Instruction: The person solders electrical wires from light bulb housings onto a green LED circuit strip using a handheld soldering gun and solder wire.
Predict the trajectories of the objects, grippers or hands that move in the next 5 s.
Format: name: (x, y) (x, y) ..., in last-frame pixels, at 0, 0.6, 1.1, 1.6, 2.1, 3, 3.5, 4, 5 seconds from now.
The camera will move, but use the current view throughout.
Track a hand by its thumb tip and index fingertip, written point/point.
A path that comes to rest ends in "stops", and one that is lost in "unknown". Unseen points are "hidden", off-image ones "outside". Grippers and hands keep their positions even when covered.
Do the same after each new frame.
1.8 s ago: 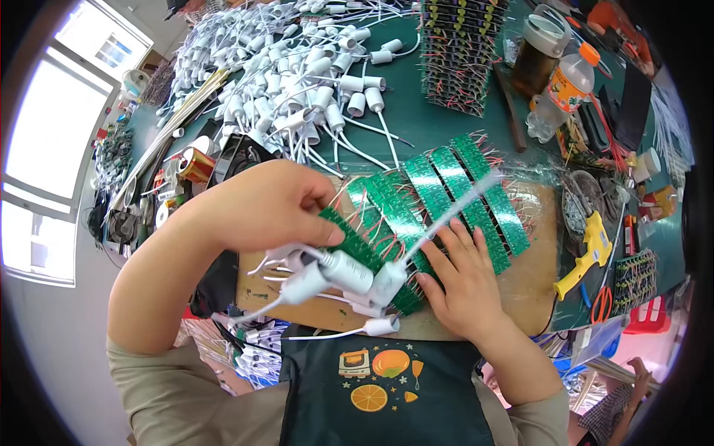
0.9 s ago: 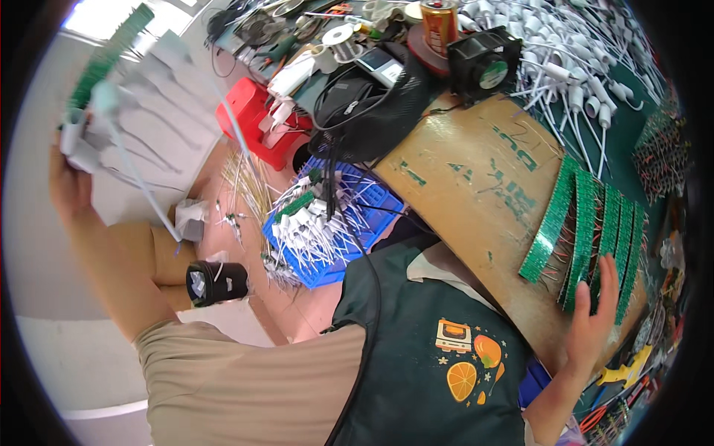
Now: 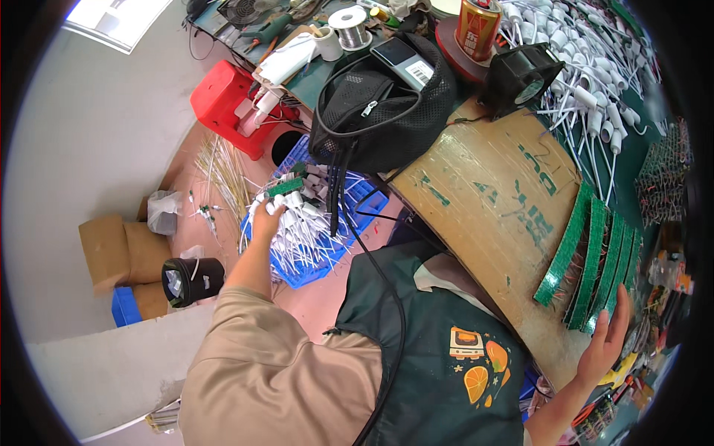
green circuit strip with white bulb housings attached: (284, 190) (353, 189) hidden hidden hidden hidden hidden hidden hidden
green circuit strip: (566, 245) (566, 245) (563, 254) (565, 252) (590, 267) (590, 267) (575, 249) (569, 250) (569, 250)
green circuit strip: (589, 263) (589, 263) (590, 278) (585, 281) (600, 261) (586, 275) (589, 263) stops
green circuit strip: (625, 268) (625, 268) (625, 268) (625, 268) (625, 268) (616, 277) stops
green circuit strip: (636, 268) (636, 268) (636, 268) (636, 268) (636, 268) (630, 278) (628, 284) stops
white bulb housing with cord: hidden hidden hidden hidden hidden hidden hidden (606, 110) (560, 221)
left hand: (283, 206)/(265, 197) (266, 72)/(227, 35) (565, 269)/(601, 259) (574, 263)/(590, 272) (588, 240)/(610, 260) (575, 257)/(601, 265) (538, 269)/(576, 232) (610, 128)/(615, 109) (499, 168)/(505, 136)
right hand: (606, 313)/(621, 291) (592, 330)/(613, 311) (590, 417)/(597, 410) (591, 402)/(599, 393) (585, 365)/(600, 358) (601, 301)/(610, 285) (585, 337)/(607, 323) (586, 404)/(580, 403) (598, 396)/(596, 385)

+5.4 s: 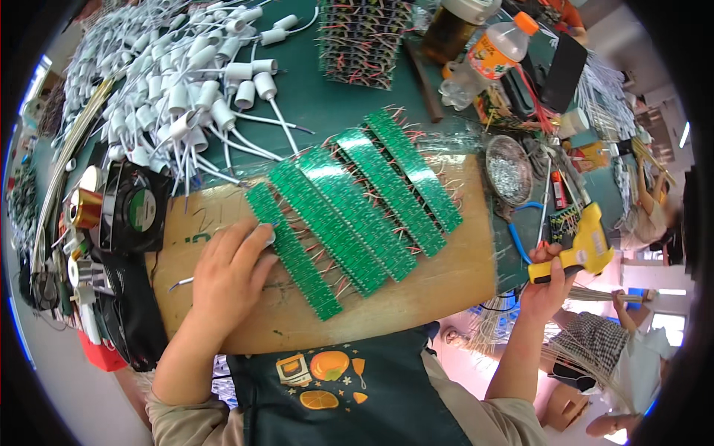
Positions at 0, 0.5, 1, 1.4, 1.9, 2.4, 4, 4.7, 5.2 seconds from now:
yellow soldering gun: (587, 242) (525, 223) (325, 218) (272, 218) (278, 212) (281, 210) (274, 218) (361, 219) (422, 234)
white bulb housing with cord: (263, 235) (236, 208) (233, 206) (231, 204) (232, 205) (230, 206) (227, 207) (217, 203) (209, 201)
left hand: (264, 259)/(264, 228) (245, 221)/(252, 198) (242, 225)/(243, 207) (242, 217)/(245, 197) (246, 222)/(247, 200) (244, 220)/(246, 198) (247, 224)/(249, 199) (241, 205)/(234, 176) (198, 107)/(199, 91)
right hand: (558, 254)/(563, 237) (514, 261)/(516, 205) (410, 274)/(406, 205) (357, 280)/(356, 253) (353, 271)/(359, 230) (357, 272)/(362, 240) (356, 273)/(363, 243) (407, 274)/(399, 224) (420, 280)/(412, 231)

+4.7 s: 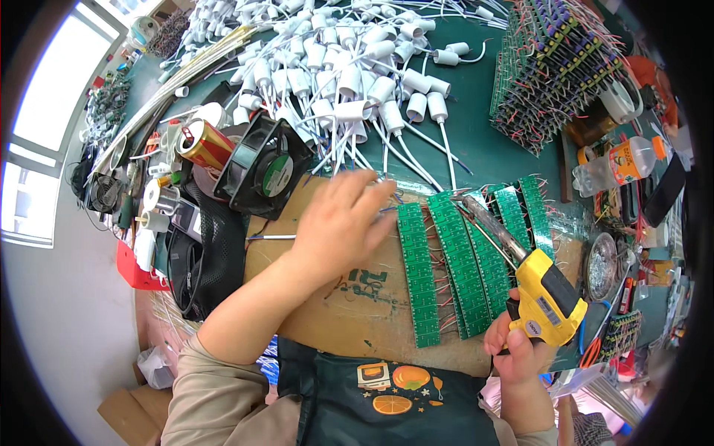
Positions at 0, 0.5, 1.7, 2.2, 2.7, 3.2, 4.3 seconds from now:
yellow soldering gun: (546, 294) (550, 306) (500, 287) stops
white bulb housing with cord: hidden (388, 88) (375, 222) (376, 223) (377, 223) (377, 223) hidden
left hand: (382, 214)/(390, 186) (382, 104)/(391, 90) (379, 237)/(393, 222) unknown
right hand: (510, 332)/(513, 286) (514, 340)/(519, 296) (471, 329)/(481, 285) (472, 326)/(477, 291) stops

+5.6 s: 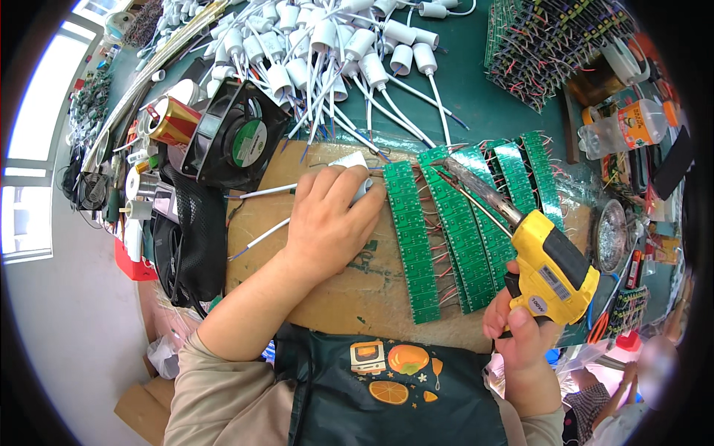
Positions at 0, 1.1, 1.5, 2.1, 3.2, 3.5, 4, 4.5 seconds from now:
yellow soldering gun: (550, 265) (590, 278) (582, 273) (558, 275) (566, 271) (566, 268) (561, 269) (536, 278)
white bulb housing with cord: (349, 162) (349, 162) (349, 162) (349, 162) (382, 162) stops
white bulb housing with cord: (361, 188) (353, 194) (353, 194) (353, 194) (358, 171) (360, 165) (350, 172) (350, 172)
white bulb housing with cord: hidden (392, 210) (365, 238) (363, 195) (363, 195) (363, 195) (376, 271) (360, 211)
left hand: (367, 204)/(381, 188) (335, 114)/(339, 99) (310, 245)/(308, 248) (336, 207)/(327, 189) (375, 136)/(400, 116) (337, 188)/(376, 177) (362, 262)/(415, 253) (361, 229)/(382, 208)
right hand: (512, 309)/(511, 258) (559, 312)/(551, 263) (553, 310)/(544, 259) (523, 314)/(518, 266) (536, 306)/(527, 260) (536, 305)/(528, 260) (528, 309)/(521, 262) (496, 320)/(499, 269)

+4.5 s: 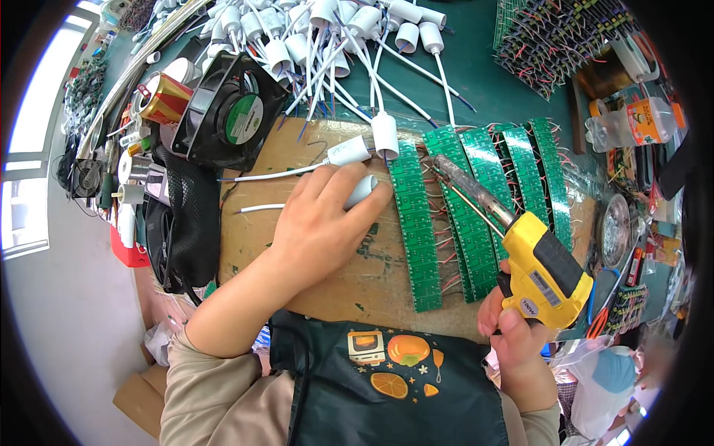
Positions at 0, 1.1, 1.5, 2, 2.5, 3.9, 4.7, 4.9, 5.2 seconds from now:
yellow soldering gun: (543, 269) (518, 266) (518, 266) (521, 277) (518, 274) (521, 311) stops
white bulb housing with cord: hidden hidden hidden hidden hidden hidden outside (324, 134) (353, 250)
left hand: (361, 212)/(384, 189) (366, 206)/(385, 185) (367, 206)/(385, 186) (367, 206)/(386, 185) (367, 209)/(386, 187) (352, 130)/(355, 98) (190, 82)/(180, 47) (212, 218)/(188, 199) (293, 256)/(301, 231)
right hand: (503, 311)/(505, 258) (478, 314)/(485, 280) (478, 314)/(486, 273) (479, 323)/(487, 274) (476, 320)/(483, 283) (488, 351)/(479, 330) (488, 350)/(479, 331) (489, 356)/(486, 291) (491, 354)/(489, 292)

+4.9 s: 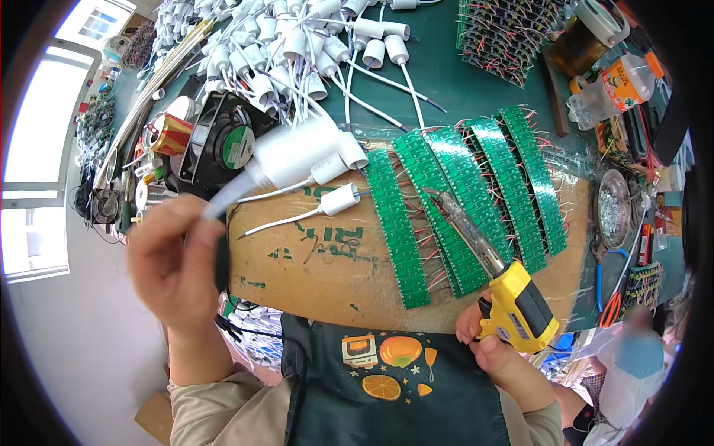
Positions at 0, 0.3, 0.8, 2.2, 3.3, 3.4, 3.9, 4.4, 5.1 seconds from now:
yellow soldering gun: (519, 303) (520, 303) (517, 304) (491, 297) (495, 295) (495, 293) (492, 292) (501, 293) (511, 305)
white bulb housing with cord: (296, 153) (345, 255) (348, 239) (358, 217) (358, 217) (358, 217) (357, 218) (357, 218) (349, 216)
left hand: (212, 228)/(192, 211) (291, 263)/(296, 239) (350, 259)/(363, 238) (362, 228)/(372, 210) (362, 228)/(372, 211) (362, 228)/(372, 210) (361, 229)/(372, 211) (361, 229)/(372, 211) (335, 236)/(338, 209)
right hand: (482, 349)/(478, 286) (484, 348)/(481, 286) (481, 346)/(481, 285) (449, 332)/(449, 326) (455, 338)/(457, 293) (456, 337)/(457, 293) (454, 334)/(455, 300) (467, 336)/(464, 285) (474, 346)/(472, 289)

